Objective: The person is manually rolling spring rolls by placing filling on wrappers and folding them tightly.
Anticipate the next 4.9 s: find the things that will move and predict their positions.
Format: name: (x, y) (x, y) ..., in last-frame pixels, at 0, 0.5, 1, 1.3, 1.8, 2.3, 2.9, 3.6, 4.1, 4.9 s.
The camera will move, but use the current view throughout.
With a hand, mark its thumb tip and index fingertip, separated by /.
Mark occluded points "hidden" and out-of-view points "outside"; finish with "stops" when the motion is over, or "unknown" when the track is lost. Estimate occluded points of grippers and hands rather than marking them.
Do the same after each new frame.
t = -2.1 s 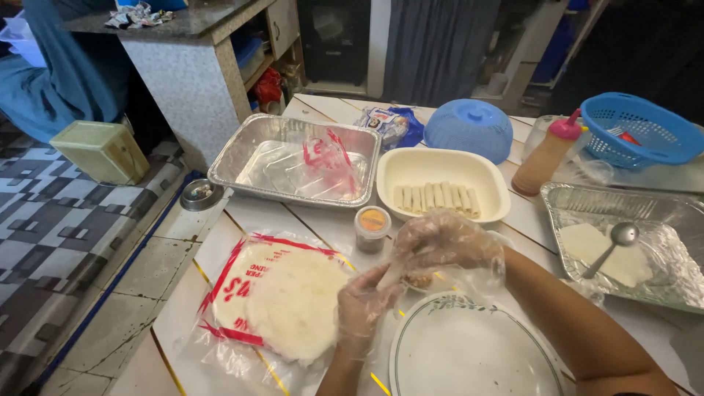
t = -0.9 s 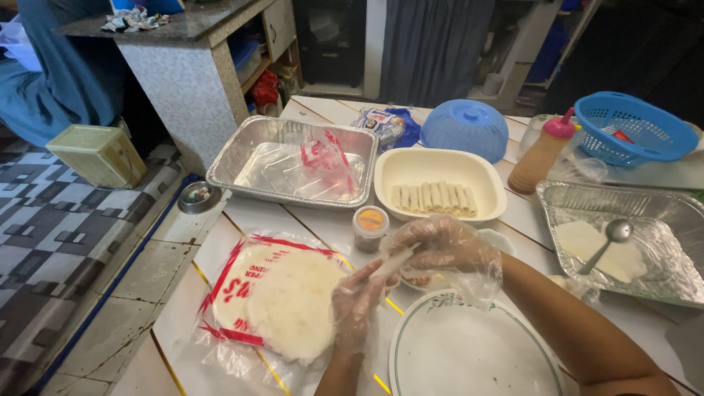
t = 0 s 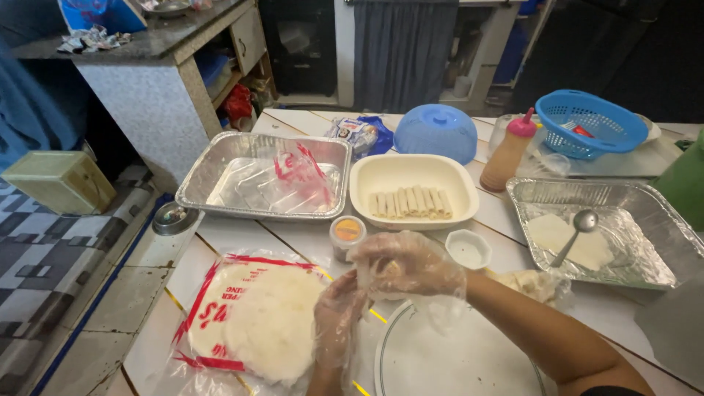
right hand: (370, 288)/(351, 258) (376, 270)/(362, 260) (381, 259)/(370, 247) (378, 262)/(368, 254) (381, 263)/(370, 254) (379, 267)/(362, 262) (377, 273)/(370, 270) (381, 280)/(369, 280) (378, 285)/(365, 276) (383, 276)/(371, 277)

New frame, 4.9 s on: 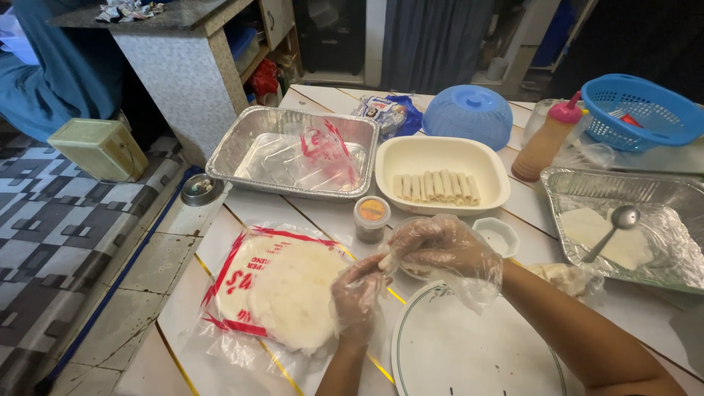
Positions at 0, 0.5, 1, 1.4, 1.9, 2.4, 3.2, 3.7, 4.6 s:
rolled spring roll: (389, 262) (400, 251) (396, 255) (394, 259) (395, 261) (396, 260) (392, 260) (397, 256) (393, 266)
left hand: (378, 273)/(381, 257) (400, 276)/(387, 253) (392, 274)/(383, 257) (394, 274)/(384, 257) (402, 276)/(390, 255) (406, 278)/(389, 250) (397, 274)/(384, 247) (390, 268)/(387, 255) (387, 271)/(384, 262)
right hand: (409, 257)/(397, 257) (408, 250)/(398, 239) (422, 261)/(402, 233) (410, 251)/(398, 242) (408, 245)/(400, 245) (412, 253)/(402, 244) (408, 253)/(400, 244) (413, 242)/(405, 246) (409, 261)/(399, 254)

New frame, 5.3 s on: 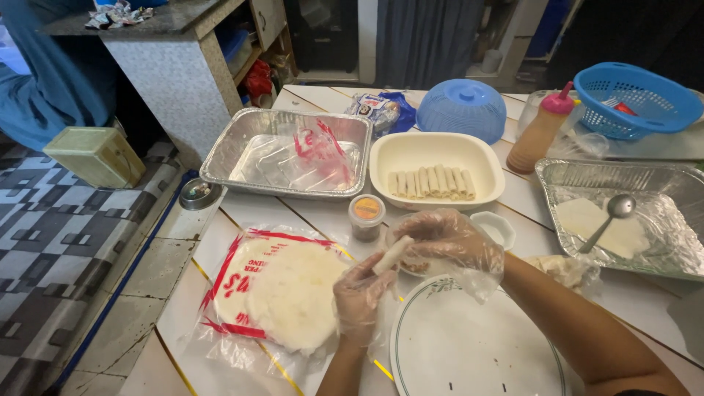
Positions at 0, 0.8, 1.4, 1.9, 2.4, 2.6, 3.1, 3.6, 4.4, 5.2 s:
rolled spring roll: (393, 255) (433, 154) hidden hidden hidden hidden hidden hidden hidden hidden
thin round spring roll wrapper: hidden hidden hidden hidden hidden hidden hidden (305, 292) (308, 292) outside
left hand: (396, 273)/(382, 255) (368, 266)/(350, 242) (372, 271)/(360, 245) (371, 270)/(360, 243) (371, 270)/(360, 241) (374, 270)/(363, 244) (362, 269)/(344, 245) (322, 333)/(313, 308) (330, 317)/(321, 324) outside/(424, 355)
right hand: (409, 248)/(395, 235) (442, 149)/(433, 139) (412, 178)/(411, 170) (419, 197)/(402, 162) (421, 192)/(403, 155) (423, 164)/(423, 139) (524, 264)/(506, 256) (539, 334)/(536, 311) (530, 345)/(521, 330) (463, 377)/(449, 361)

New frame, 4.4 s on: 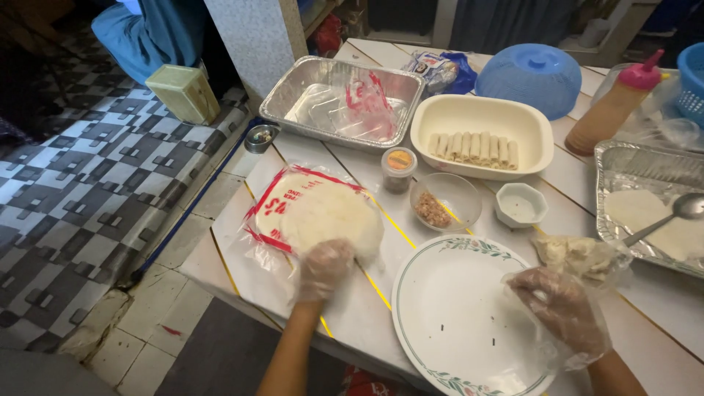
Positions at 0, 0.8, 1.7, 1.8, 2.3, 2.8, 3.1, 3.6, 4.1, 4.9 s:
thin round spring roll wrapper: (333, 223) (442, 334) (480, 330) (489, 325) (481, 281) (472, 300) stops
left hand: (347, 246)/(339, 251) (417, 328)/(413, 278) (484, 297)/(487, 290) (466, 280)/(470, 278) (439, 284)/(447, 288) (397, 202)/(419, 197) (395, 194)/(399, 194) (393, 211)/(391, 214) (399, 209)/(400, 205) (407, 206)/(398, 208)
right hand: (523, 302)/(517, 287) (443, 302)/(434, 287) (531, 317)/(519, 290) (550, 342)/(524, 284) (556, 364)/(546, 317) (498, 243)/(490, 233) (441, 220)/(435, 202) (438, 209)/(442, 207) (454, 194)/(446, 190) (452, 205)/(456, 207)

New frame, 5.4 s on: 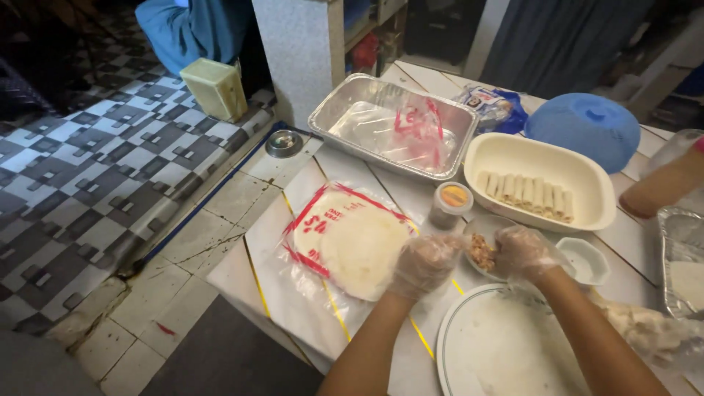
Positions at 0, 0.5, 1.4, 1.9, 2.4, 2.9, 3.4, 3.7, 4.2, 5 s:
left hand: (454, 246)/(446, 247) (453, 245)/(449, 250) (448, 249)/(457, 243) (443, 252)/(438, 254) (439, 249)/(430, 258) (447, 246)/(436, 258) (442, 251)/(433, 261) (447, 248)/(437, 258) (448, 246)/(440, 254) (440, 246)/(432, 256)
right hand: (488, 253)/(500, 253) (493, 253)/(505, 251) (532, 228)/(521, 223) (503, 241)/(506, 242) (496, 238)/(509, 243) (496, 239)/(497, 235) (499, 234)/(505, 234) (489, 248)/(504, 251) (499, 240)/(498, 233) (503, 235)/(503, 230)

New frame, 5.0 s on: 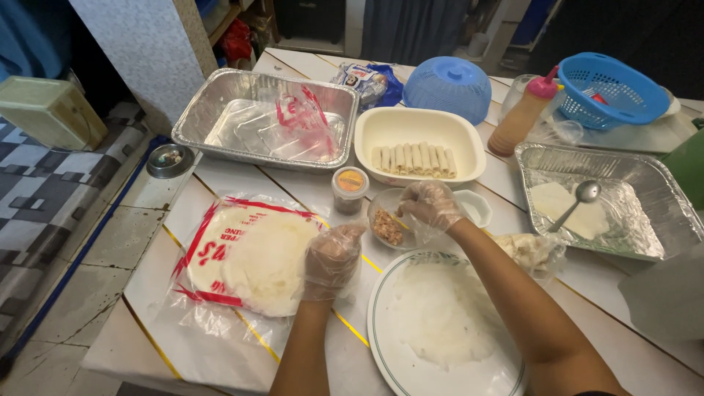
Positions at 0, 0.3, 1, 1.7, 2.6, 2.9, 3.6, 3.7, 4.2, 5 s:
right hand: (401, 208)/(400, 203) (399, 209)/(394, 205) (402, 203)/(394, 202) (396, 211)/(397, 204) (400, 207)/(401, 210) (395, 210)/(398, 206) (398, 206)/(394, 200) (399, 207)/(397, 203) (389, 216)/(400, 215) (398, 209)/(395, 207)

